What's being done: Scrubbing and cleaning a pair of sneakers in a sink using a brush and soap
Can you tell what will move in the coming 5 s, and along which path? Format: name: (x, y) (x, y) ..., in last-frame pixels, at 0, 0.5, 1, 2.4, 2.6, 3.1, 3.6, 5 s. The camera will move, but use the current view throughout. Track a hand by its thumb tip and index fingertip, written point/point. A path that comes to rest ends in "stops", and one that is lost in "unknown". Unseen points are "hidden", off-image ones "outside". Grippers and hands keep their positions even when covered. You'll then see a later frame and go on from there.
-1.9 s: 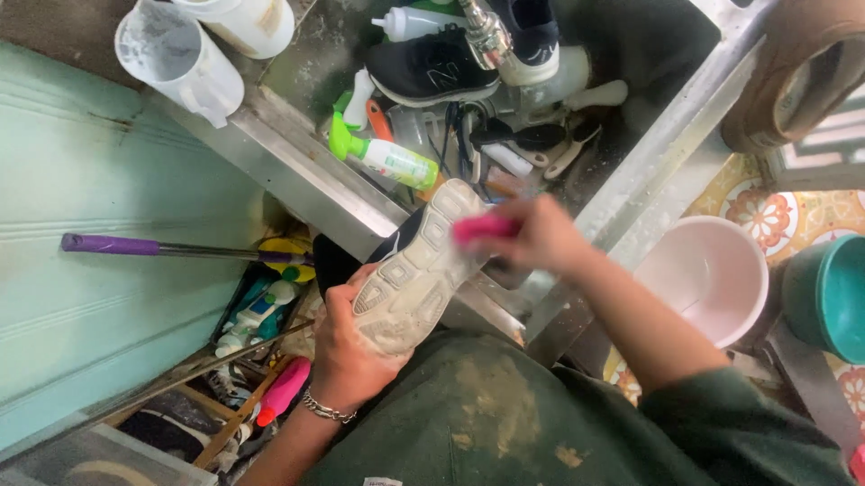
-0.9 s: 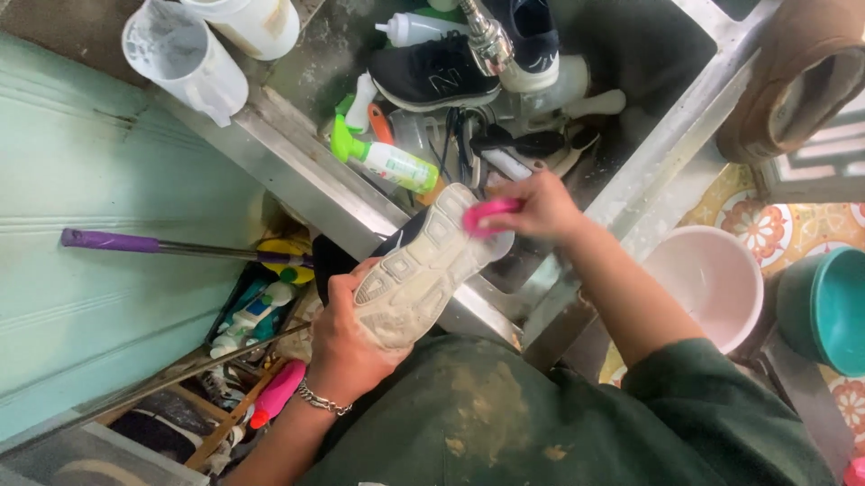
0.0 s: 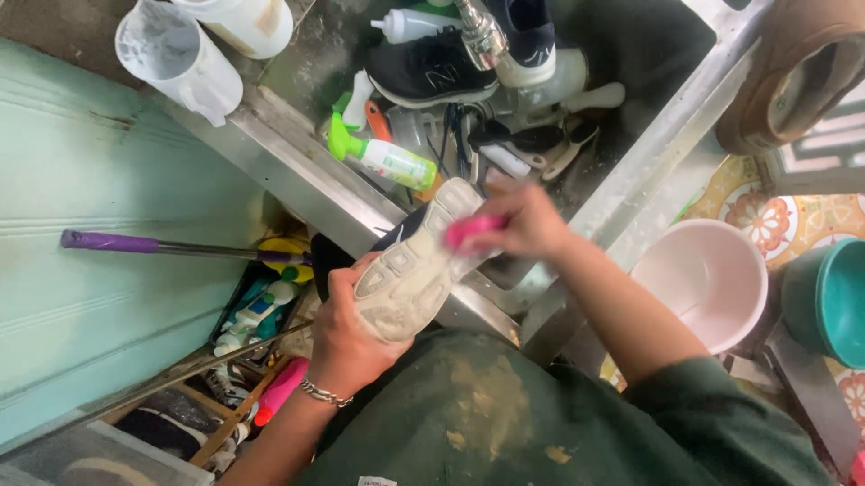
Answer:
navy HOKA sneaker with white sole: (414, 263) (427, 256) (435, 234) (464, 237) (465, 234) (446, 239) (419, 258) (418, 209)
pink scrub brush: (474, 231) (467, 262) (552, 179) (553, 195) (509, 244) (494, 219) (555, 170) (521, 237)
left hand: (417, 327)/(370, 275) (429, 317)/(385, 266) (437, 309)/(371, 269) (488, 222)/(467, 169) (460, 170)/(455, 163) (412, 148)/(442, 148) (460, 279)/(409, 206) (447, 273)/(435, 228)
right hand: (455, 254)/(462, 234) (445, 281)/(449, 257) (545, 183)/(608, 145) (540, 222)/(577, 187) (481, 255)/(499, 244) (471, 220)/(487, 218) (562, 155)/(570, 143) (498, 267)/(520, 218)

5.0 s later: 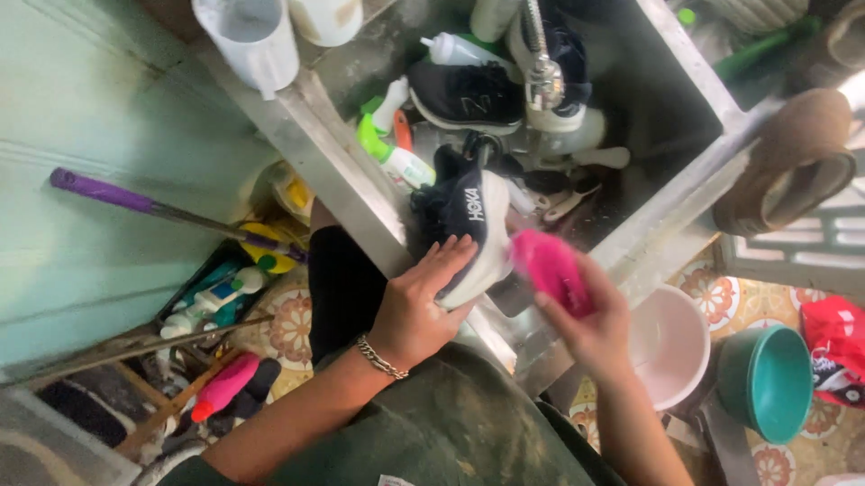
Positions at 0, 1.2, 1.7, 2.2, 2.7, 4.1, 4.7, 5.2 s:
navy HOKA sneaker with white sole: (464, 227) (488, 230) (467, 271) (482, 254) (478, 259) (492, 257) (493, 256) (499, 255)
pink scrub brush: (550, 271) (532, 300) (539, 266) (527, 270) (558, 245) (562, 246) (571, 258) (555, 273)
left hand: (476, 292)/(479, 248) (474, 313)/(489, 266) (439, 350)/(440, 306) (454, 310)/(469, 297) (451, 311)/(462, 302) (461, 305)/(475, 297) stops
right hand: (524, 295)/(551, 254) (519, 320)/(518, 297) (525, 286)/(531, 281) (514, 285)/(516, 281) (545, 259)/(546, 251) (549, 260)/(550, 258) (554, 270)/(559, 277) (542, 286)/(537, 257)

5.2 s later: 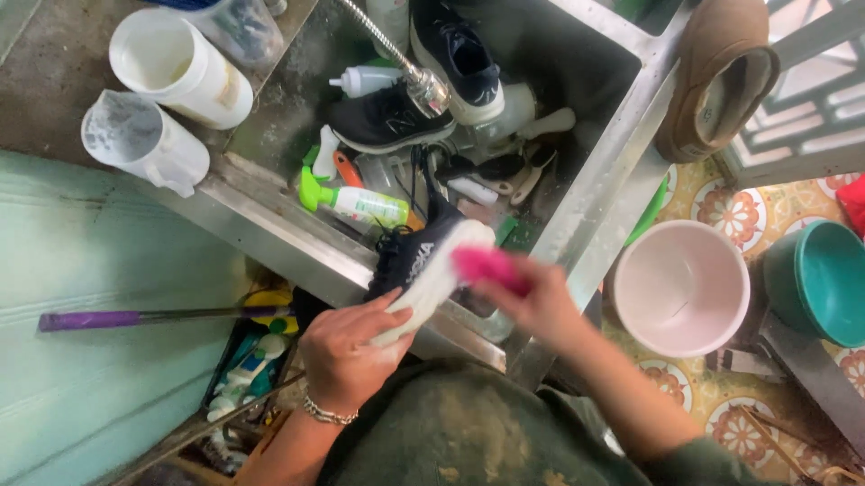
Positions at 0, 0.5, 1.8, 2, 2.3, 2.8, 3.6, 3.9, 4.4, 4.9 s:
navy HOKA sneaker with white sole: (427, 269) (432, 263) (386, 284) (383, 273) (384, 288) (396, 289) (431, 298) (424, 295) (423, 291) (456, 261)
pink scrub brush: (488, 269) (460, 299) (513, 262) (528, 273) (532, 298) (494, 346) (547, 284) (550, 291) (540, 299) (517, 319)
left hand: (411, 324)/(406, 316) (419, 317)/(407, 312) (468, 337)/(461, 261) (453, 323)/(467, 261) (452, 308)/(485, 232) (471, 306)/(488, 229) (485, 326)/(509, 237) (481, 320)/(502, 231) (473, 314)/(496, 243) (454, 306)/(473, 242)
right hand: (479, 285)/(466, 258) (447, 320)/(456, 316) (494, 278)/(502, 269) (511, 285)/(518, 276) (513, 316)/(521, 300) (472, 369)/(483, 338) (533, 304)/(542, 292) (536, 310)/(546, 298) (519, 315)/(539, 293) (494, 337)/(509, 312)

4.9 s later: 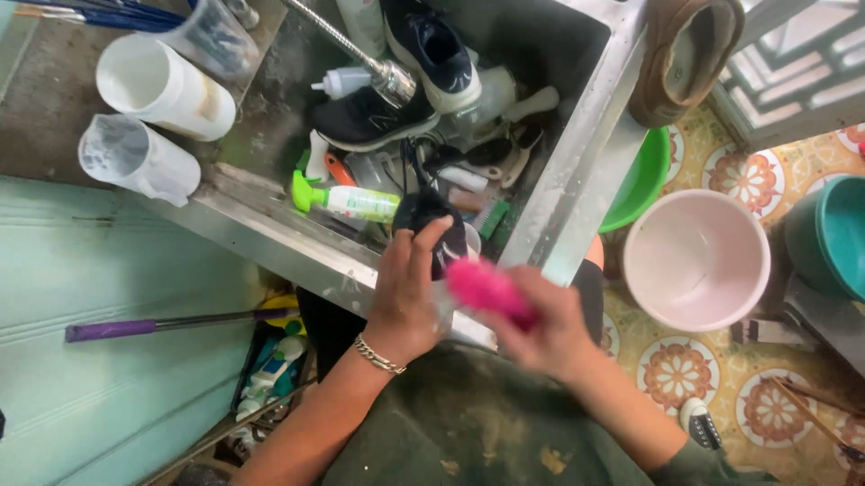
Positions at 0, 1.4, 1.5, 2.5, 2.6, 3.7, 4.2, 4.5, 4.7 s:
navy HOKA sneaker with white sole: (432, 243) (412, 253) (409, 258) (377, 313) (381, 305) (322, 259) (319, 255) (312, 250) (311, 266)
pink scrub brush: (488, 292) (452, 323) (474, 258) (470, 249) (441, 303) (420, 200) stops
spray bottle with green trigger: (349, 201) (349, 201) (349, 201) (349, 201) (349, 201) (315, 193) (438, 175) (496, 219) (536, 278)
left hand: (437, 287)/(445, 221) (404, 328)/(373, 300) (401, 326)/(374, 301) (343, 395)/(331, 350) (346, 397)/(332, 345) (293, 364)/(315, 311) (314, 338)/(318, 300) (340, 323)/(320, 319) (315, 316)/(307, 297)
right hand: (471, 311)/(484, 287) (424, 350)/(430, 326) (456, 279)/(466, 263) (446, 270)/(451, 266) (419, 321)/(416, 311) (314, 165)/(313, 194) (419, 166)/(430, 140) (485, 207)/(486, 182) (526, 262)/(518, 231)

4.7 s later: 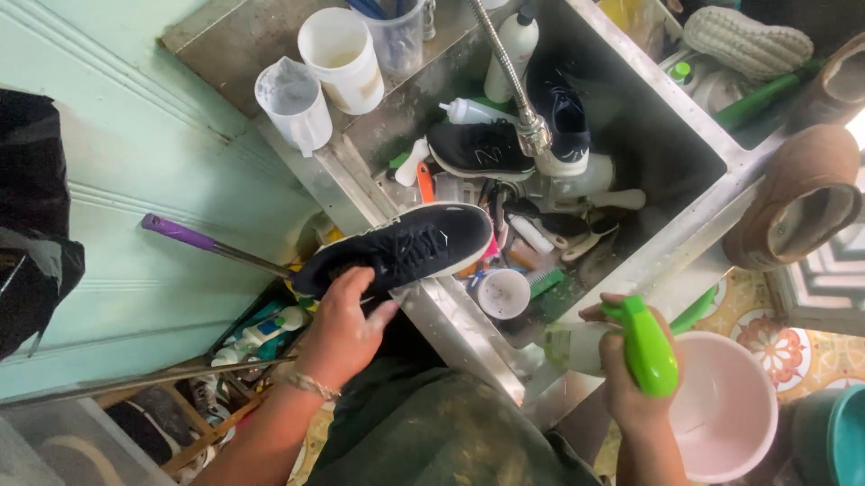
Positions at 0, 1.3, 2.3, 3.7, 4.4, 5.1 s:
navy HOKA sneaker with white sole: (399, 251) (467, 245) (465, 250) (454, 242) (463, 246) (491, 203)
spray bottle with green trigger: (611, 348) (583, 352) (589, 359) (525, 368) (538, 361) (521, 363)
left hand: (385, 297)/(381, 276) (459, 301)/(444, 299) (478, 313)/(479, 274) (455, 308)/(460, 300) (462, 300)/(469, 292) (440, 251)/(467, 230)
right hand: (610, 330)/(608, 300) (555, 334)/(566, 339) (563, 340)/(563, 332) (490, 361)/(503, 347) (497, 345)/(510, 350) (486, 351)/(497, 339)

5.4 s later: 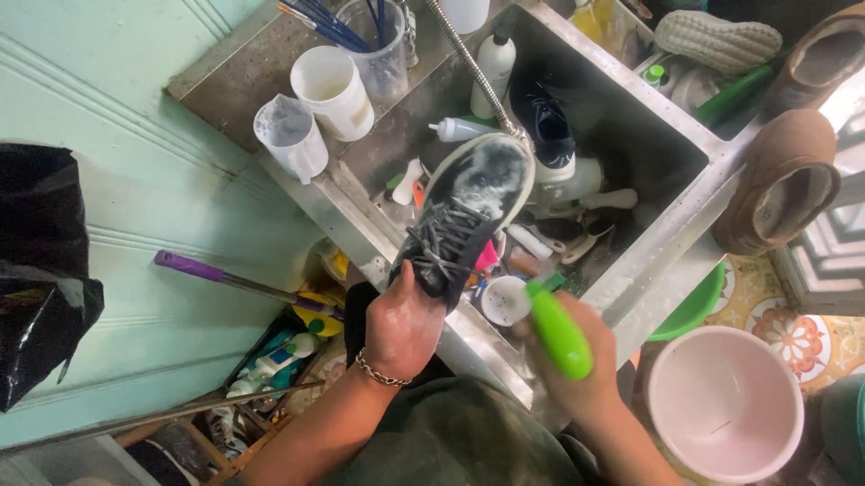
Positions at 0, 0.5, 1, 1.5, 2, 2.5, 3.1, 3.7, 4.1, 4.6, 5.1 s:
navy HOKA sneaker with white sole: (464, 216) (450, 201) (445, 209) (450, 231) (416, 254) (414, 245) (412, 257) (415, 247) (405, 261) (451, 283) (478, 302)
spray bottle with green trigger: (554, 337) (542, 355) (572, 341) (553, 321) (572, 249) (470, 223) (481, 221) stops
black handled brush: (557, 231) (557, 231) (557, 231) (557, 231) (557, 231) (557, 231) (557, 228) (519, 299) (506, 310) (578, 265) (531, 302)
left hand: (407, 260)/(444, 230) (374, 257)/(423, 215) (373, 254)/(426, 224) (372, 262)/(438, 235) (377, 270)/(402, 256) (371, 258)/(398, 249) (375, 270)/(395, 259) (372, 258)/(399, 238) (369, 266)/(388, 248) (488, 338)/(508, 341) (500, 353)/(522, 366)
right hand: (519, 324)/(532, 317) (503, 343)/(507, 344) (536, 332)/(527, 313) (515, 305)/(519, 312) (574, 221)/(569, 220) (459, 243)/(465, 218) (520, 217)/(530, 231) (542, 300)/(531, 304) (513, 321)/(514, 316) (593, 315)/(598, 272) (551, 338)/(552, 320)

